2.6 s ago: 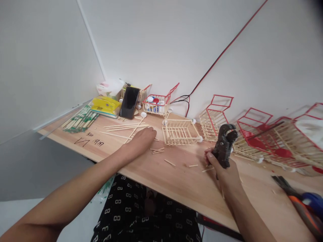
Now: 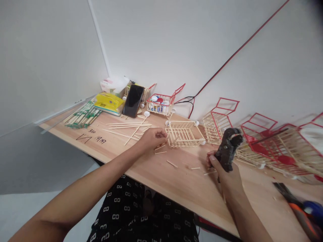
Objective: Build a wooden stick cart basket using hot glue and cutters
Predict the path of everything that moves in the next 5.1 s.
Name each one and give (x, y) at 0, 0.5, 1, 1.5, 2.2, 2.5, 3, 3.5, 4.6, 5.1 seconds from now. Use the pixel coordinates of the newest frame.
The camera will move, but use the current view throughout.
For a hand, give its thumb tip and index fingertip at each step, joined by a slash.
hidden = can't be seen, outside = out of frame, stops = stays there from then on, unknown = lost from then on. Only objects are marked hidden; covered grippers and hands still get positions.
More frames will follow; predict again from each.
black cutters: (228, 148) (229, 148) (229, 149) (227, 149) (227, 150) (227, 149) (223, 148) (222, 148) (238, 144) (234, 144)
bunch of long wooden sticks: (127, 126) (127, 126) (127, 126) (127, 126) (127, 126) (127, 126) (136, 121) (132, 121) (119, 124) (119, 124)
short wooden stick: (167, 135) (157, 138) hidden hidden hidden hidden hidden hidden hidden hidden
left hand: (167, 141)/(167, 140) (155, 140)/(158, 143) (150, 130)/(151, 126) (153, 142)/(153, 145) (165, 159)/(168, 161) (129, 142)/(134, 141) (130, 124)/(130, 119) (126, 124)/(133, 121) (132, 124)/(135, 123) (135, 131)/(135, 131)
right hand: (210, 155)/(208, 157) (211, 156)/(209, 157) (211, 156)/(209, 156) (211, 156)/(208, 156) (210, 157)/(209, 156) (210, 156)/(208, 155) (209, 155)/(208, 155) (210, 155)/(208, 156) (222, 149)/(221, 149) (222, 149)/(221, 149)

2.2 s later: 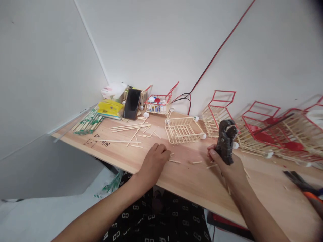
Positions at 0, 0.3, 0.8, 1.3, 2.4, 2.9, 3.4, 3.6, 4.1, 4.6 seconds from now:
black cutters: (226, 141) (226, 140) (222, 140) (221, 140) (237, 135) (234, 135) (231, 136) (230, 136) (230, 134) (227, 134)
bunch of long wooden sticks: (129, 128) (129, 128) (135, 123) (132, 123) (120, 127) stops
left hand: (165, 155)/(169, 157) (130, 142)/(135, 141) (130, 126)/(130, 122) (127, 127)/(133, 123) (131, 126)/(135, 125) (135, 132)/(135, 132) (134, 133)/(132, 135) (136, 132)/(135, 133) (171, 138)/(167, 136) (170, 138)/(170, 139)
right hand: (210, 150)/(209, 150) (210, 149)/(209, 149) (209, 148)/(208, 148) (209, 148)/(208, 149) (221, 142)/(221, 141) (222, 142)/(222, 141) (222, 144)/(221, 145) (222, 144)/(221, 145) (220, 143)/(221, 142) (218, 143)/(219, 142)

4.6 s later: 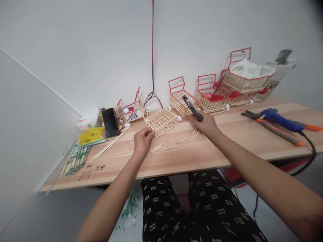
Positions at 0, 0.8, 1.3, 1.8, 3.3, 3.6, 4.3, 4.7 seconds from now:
short wooden stick: (153, 132) (140, 133) hidden hidden hidden hidden hidden hidden
short wooden stick: hidden hidden (137, 138) (142, 136) (155, 133) (155, 133) hidden hidden
left hand: (154, 134)/(155, 134) (140, 134)/(142, 132) (135, 143)/(136, 144) (143, 138)/(143, 138) (155, 136)/(156, 135) (155, 136)/(157, 135) (128, 149)/(131, 149) (135, 142)/(136, 141)

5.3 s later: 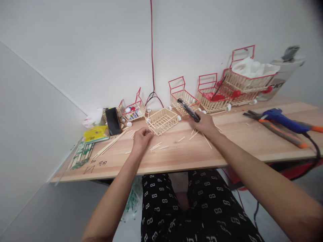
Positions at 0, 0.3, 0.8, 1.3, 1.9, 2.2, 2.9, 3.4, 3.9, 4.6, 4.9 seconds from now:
short wooden stick: (152, 132) (154, 130) (155, 131) (156, 132) (155, 131) (141, 129) hidden hidden hidden hidden hidden
short wooden stick: hidden hidden hidden hidden hidden hidden hidden hidden (154, 146) (152, 129) (153, 129)
left hand: (154, 134)/(153, 134) (155, 134)/(155, 134) (155, 134)/(156, 135) (155, 134)/(157, 134) (153, 134)/(156, 132) (140, 132)/(142, 131) (137, 146)/(140, 146) (152, 148)/(154, 152) (150, 147)/(153, 148) (155, 131)/(154, 132) (155, 132)/(155, 133)

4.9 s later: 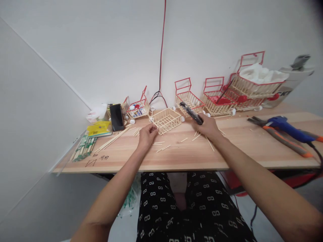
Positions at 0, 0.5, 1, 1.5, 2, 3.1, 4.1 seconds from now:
black cutters: (192, 114) (192, 114) (192, 113) (192, 113) (191, 113) (192, 113) (197, 110)
short wooden stick: hidden hidden hidden (164, 139) (168, 140) (155, 128) (134, 130)
left hand: (158, 131)/(158, 131) (154, 132)/(156, 132) (164, 147)/(162, 148) (161, 141)/(165, 139) (167, 143)/(168, 145) (157, 129)/(155, 129) (135, 129)/(136, 129)

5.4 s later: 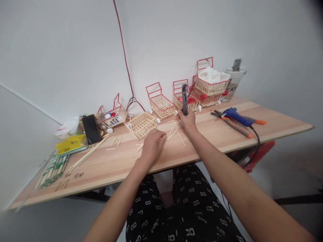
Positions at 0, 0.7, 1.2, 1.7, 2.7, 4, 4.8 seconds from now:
black cutters: (185, 100) (183, 101) (180, 104) (179, 105) stops
short wooden stick: hidden (171, 135) (118, 147) (123, 134) (129, 135) hidden hidden
left hand: (164, 137)/(165, 138) (163, 139)/(167, 139) (119, 146)/(119, 150) (129, 136)/(128, 138) (133, 138)/(133, 139) (137, 146)/(137, 149) (138, 146)/(139, 148)
right hand: (178, 111)/(178, 111) (177, 111)/(177, 112) (174, 114)/(176, 114) (174, 115)/(176, 116) stops

